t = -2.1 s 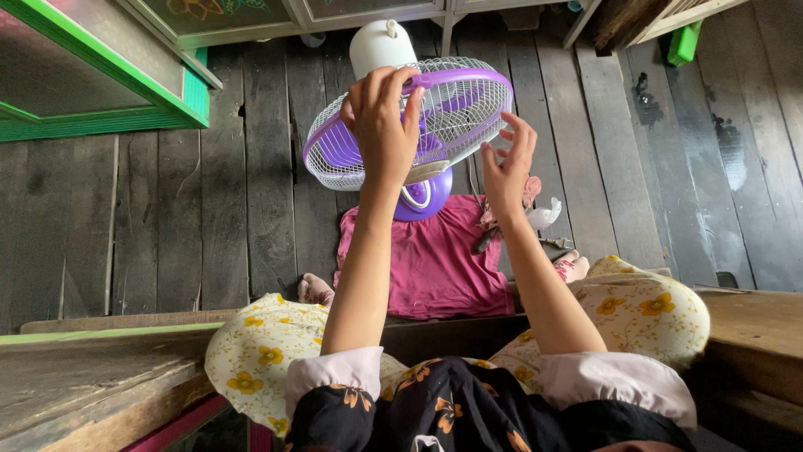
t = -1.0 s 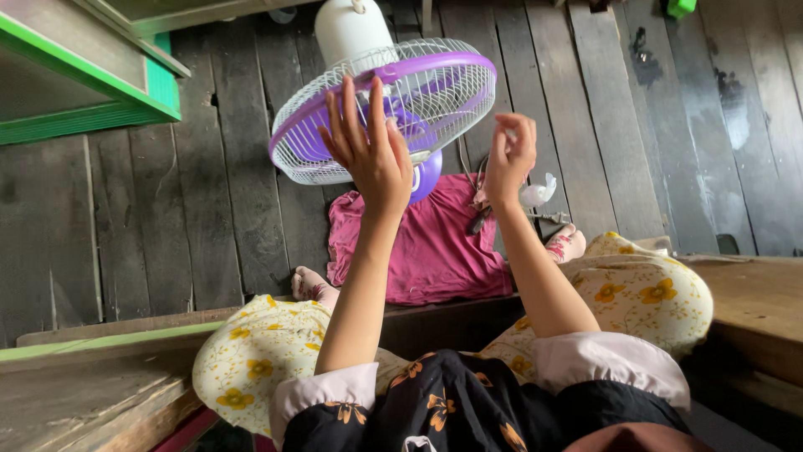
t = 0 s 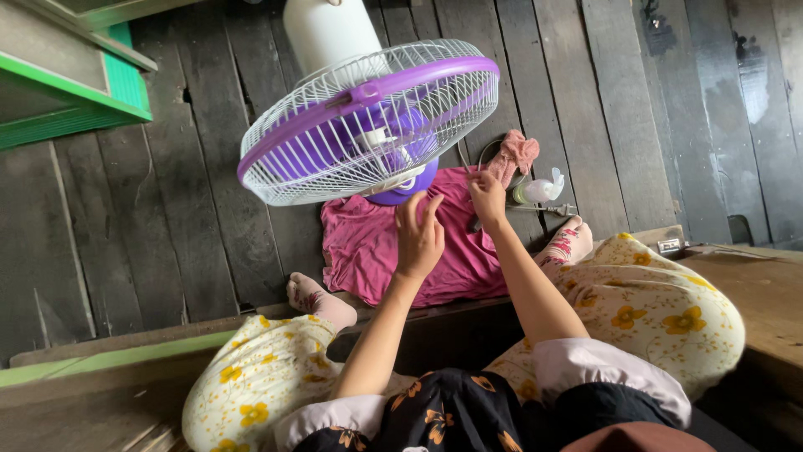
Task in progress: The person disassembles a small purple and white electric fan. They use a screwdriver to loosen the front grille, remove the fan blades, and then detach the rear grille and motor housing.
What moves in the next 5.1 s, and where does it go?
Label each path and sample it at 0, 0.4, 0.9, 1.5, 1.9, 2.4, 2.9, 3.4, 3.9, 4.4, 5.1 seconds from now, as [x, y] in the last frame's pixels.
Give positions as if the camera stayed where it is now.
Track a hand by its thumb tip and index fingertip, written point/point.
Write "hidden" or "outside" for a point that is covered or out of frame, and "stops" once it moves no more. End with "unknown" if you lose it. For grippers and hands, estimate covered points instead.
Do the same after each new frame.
dark-handled screwdriver: [477, 222] [484, 215] [493, 205] [501, 210] [543, 186] [525, 92] [469, 119] [457, 167] [444, 174] [457, 148] [447, 160]
purple plastic rim ring: [369, 110] [369, 110] [369, 110] [369, 110] [369, 110] [361, 121] [348, 131] [343, 139] stops
purple and white fan body: [359, 98] [359, 98] [359, 98] [359, 98] [359, 98] [356, 109] [351, 117] stops
left hand: [435, 219]/[438, 195] [437, 217]/[440, 204] [438, 207]/[441, 196] [456, 211]/[461, 206] [476, 211]/[473, 204] [365, 137]/[348, 116] [345, 152]/[335, 137] [337, 159]/[328, 144] [331, 159]/[325, 146] [339, 163]/[330, 148] [340, 160]/[331, 149]
right hand: [472, 182]/[469, 176] [473, 221]/[477, 202] [475, 221]/[479, 216] [533, 209]/[515, 201] [584, 159]/[606, 120] [597, 49]/[635, 30] [541, 83]/[579, 57] [504, 167]/[503, 148] [486, 172]/[490, 143] [502, 147]/[506, 143] [495, 153]/[495, 127]

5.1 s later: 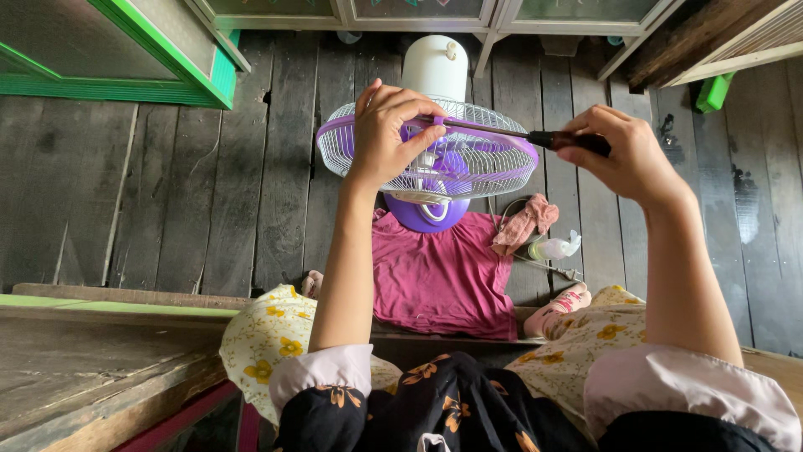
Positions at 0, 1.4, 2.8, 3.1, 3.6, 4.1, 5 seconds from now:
right hand: [563, 152]/[566, 133] [559, 157]/[571, 133] [569, 132]/[560, 148] [568, 142]/[565, 130] [569, 134]/[560, 154] [569, 141]/[563, 147] [566, 149]/[565, 128]

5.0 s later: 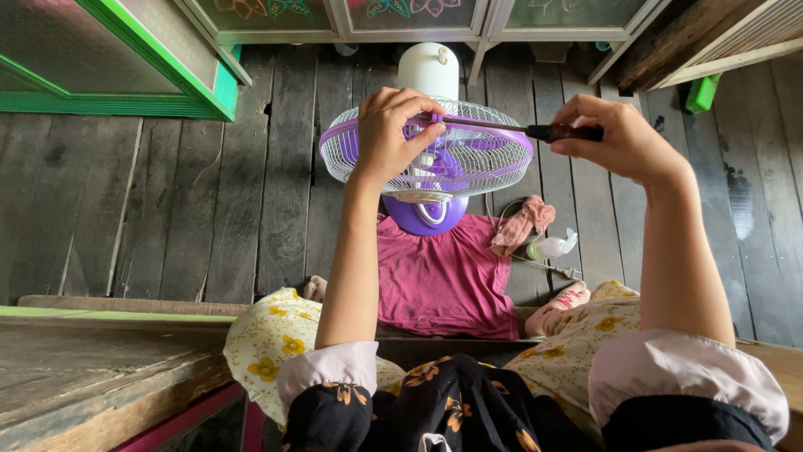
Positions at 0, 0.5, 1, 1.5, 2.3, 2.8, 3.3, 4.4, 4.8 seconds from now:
dark-handled screwdriver: [532, 131] [532, 134] [532, 135] [528, 133] [518, 105] [509, 113] [511, 117] [528, 136] [516, 167]
white wire front grille: [427, 167] [427, 167] [427, 167] [427, 167] [427, 168] [434, 165] [443, 165] [440, 183] [454, 218]
left hand: [445, 129]/[441, 118] [445, 129]/[441, 118] [446, 129]/[442, 116] [449, 130]/[444, 116] [433, 122]/[429, 105] [444, 119]/[439, 103] [451, 119]/[445, 102] [433, 125]/[422, 101] [368, 227]/[374, 223]
right hand: [557, 147]/[556, 127] [557, 147]/[556, 136] [557, 145]/[551, 137] [548, 160]/[542, 128] [501, 135]/[511, 124] [487, 138]/[507, 145] [489, 137]/[497, 136] [501, 161]/[508, 166] [494, 193]/[503, 193]

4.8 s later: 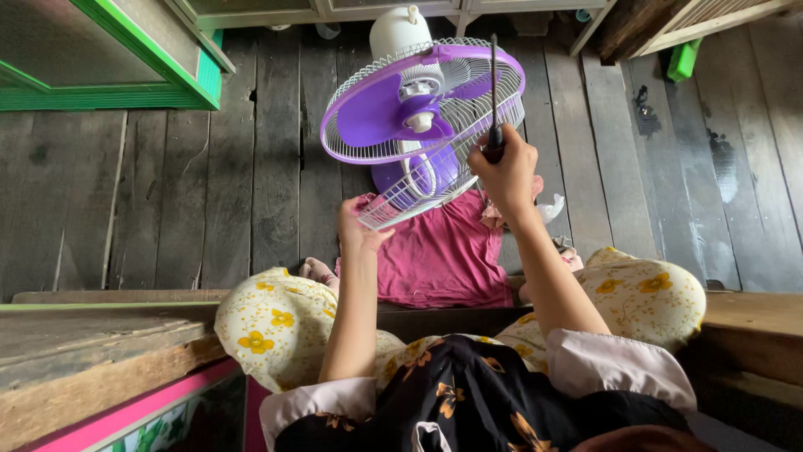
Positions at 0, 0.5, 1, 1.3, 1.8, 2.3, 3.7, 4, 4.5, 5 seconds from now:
dark-handled screwdriver: [494, 119] [539, 163] [581, 159] [617, 127] [655, 133] [666, 164] [485, 211] [487, 212] [474, 229] [474, 229]
white wire front grille: [439, 180] [474, 193] [484, 185] [521, 161] [561, 122] [589, 135] [569, 138] stops
left hand: [357, 198]/[364, 195] [406, 237]/[412, 233] [427, 233]/[418, 215] [463, 205]/[453, 191] [501, 164]/[479, 146] [534, 166]/[521, 147] [439, 216]/[438, 211] [396, 210]/[395, 206] [331, 166]/[307, 161] [408, 64]/[405, 38]
right hand: [475, 147]/[484, 147] [517, 181]/[525, 183] [555, 174]/[563, 179] [597, 156]/[602, 157] [624, 158]/[630, 161] [637, 186]/[642, 187] [473, 226]/[481, 226] [478, 230]/[486, 227] [510, 146]/[514, 136] [479, 46]/[480, 22]

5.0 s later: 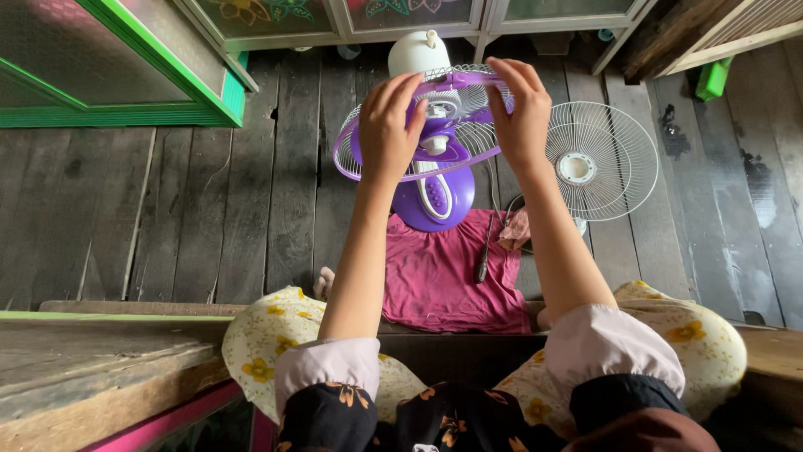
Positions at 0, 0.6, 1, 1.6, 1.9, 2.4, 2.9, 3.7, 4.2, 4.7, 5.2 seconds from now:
purple plastic rim ring: [429, 128] [431, 131] [427, 132] [427, 134] [430, 134] [430, 137] [436, 150] [528, 133] [633, 139] [594, 155] [524, 158]
left hand: [420, 100]/[416, 76] [427, 97]/[422, 82] [425, 96]/[420, 75] [423, 96]/[419, 92] [423, 95]/[421, 88] [429, 96]/[428, 86] [422, 86]/[421, 86] [401, 191]/[398, 188] [529, 185]/[516, 161] [526, 175]/[514, 162] [473, 181]/[458, 172]
right hand: [491, 83]/[491, 61] [497, 88]/[494, 73] [498, 85]/[494, 76] [495, 95]/[492, 84] [492, 96]/[490, 81] [468, 104]/[481, 86] [496, 99]/[505, 95] [652, 82]/[636, 98] [715, 171]/[694, 181] [667, 180]/[663, 179] [582, 183]/[592, 170]

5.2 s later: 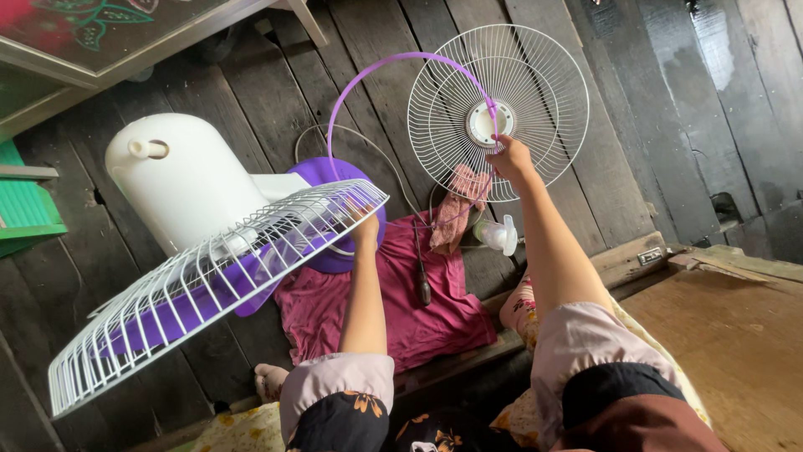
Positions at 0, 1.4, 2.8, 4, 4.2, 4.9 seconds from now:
purple plastic rim ring: [413, 151] [358, 258] stops
purple fan blades: [238, 279] [242, 283] [267, 257] stops
white blade cap nut: hidden [266, 288] [288, 266] [287, 271] [284, 277] [274, 292]
left hand: [368, 203]/[348, 195] [226, 336]/[194, 321] [259, 297]/[241, 284] [253, 304]/[238, 270] [249, 305]/[237, 267] [240, 310]/[235, 273]
right hand: [487, 160]/[493, 136] [283, 273]/[283, 272] [300, 249]/[299, 249] [302, 253]/[296, 264] [296, 252]/[283, 272] [273, 287]/[290, 279]

